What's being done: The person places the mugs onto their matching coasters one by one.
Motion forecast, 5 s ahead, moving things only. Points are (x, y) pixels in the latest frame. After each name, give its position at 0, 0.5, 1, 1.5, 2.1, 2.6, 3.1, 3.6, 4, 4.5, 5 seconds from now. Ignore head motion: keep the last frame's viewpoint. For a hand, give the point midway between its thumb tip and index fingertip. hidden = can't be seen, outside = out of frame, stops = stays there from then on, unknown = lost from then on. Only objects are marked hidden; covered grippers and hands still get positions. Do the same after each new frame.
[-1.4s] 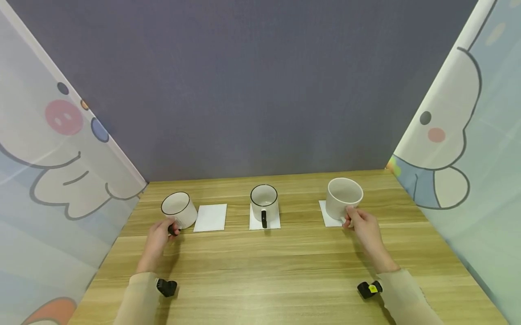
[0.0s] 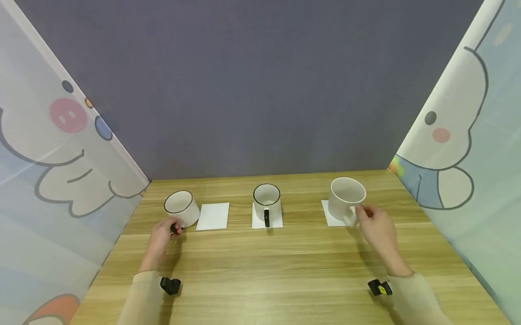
right hand: (362, 210) (349, 200) (320, 190) (299, 186) (280, 183) (263, 182) (249, 180) (235, 180) (226, 183) (216, 188) (216, 198)

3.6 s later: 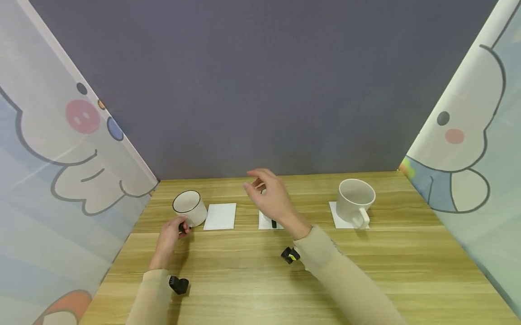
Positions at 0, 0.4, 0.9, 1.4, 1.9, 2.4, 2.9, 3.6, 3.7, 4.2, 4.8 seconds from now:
right hand: (243, 181) (234, 183) (223, 189) (223, 198) (224, 210) (225, 216) (226, 219) stops

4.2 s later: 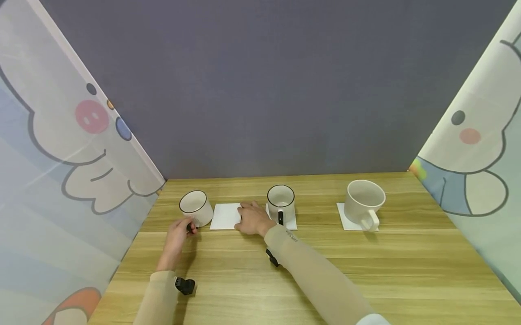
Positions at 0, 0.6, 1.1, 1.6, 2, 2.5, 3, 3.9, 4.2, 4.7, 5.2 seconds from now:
white mug with black rim and handle: (196, 209) (196, 209) (195, 205) (195, 200) (201, 199) (209, 200) (216, 201) (222, 205) stops
left hand: (187, 224) (187, 224) (185, 221) (185, 217) (190, 216) (199, 216) (208, 218) (215, 221) stops

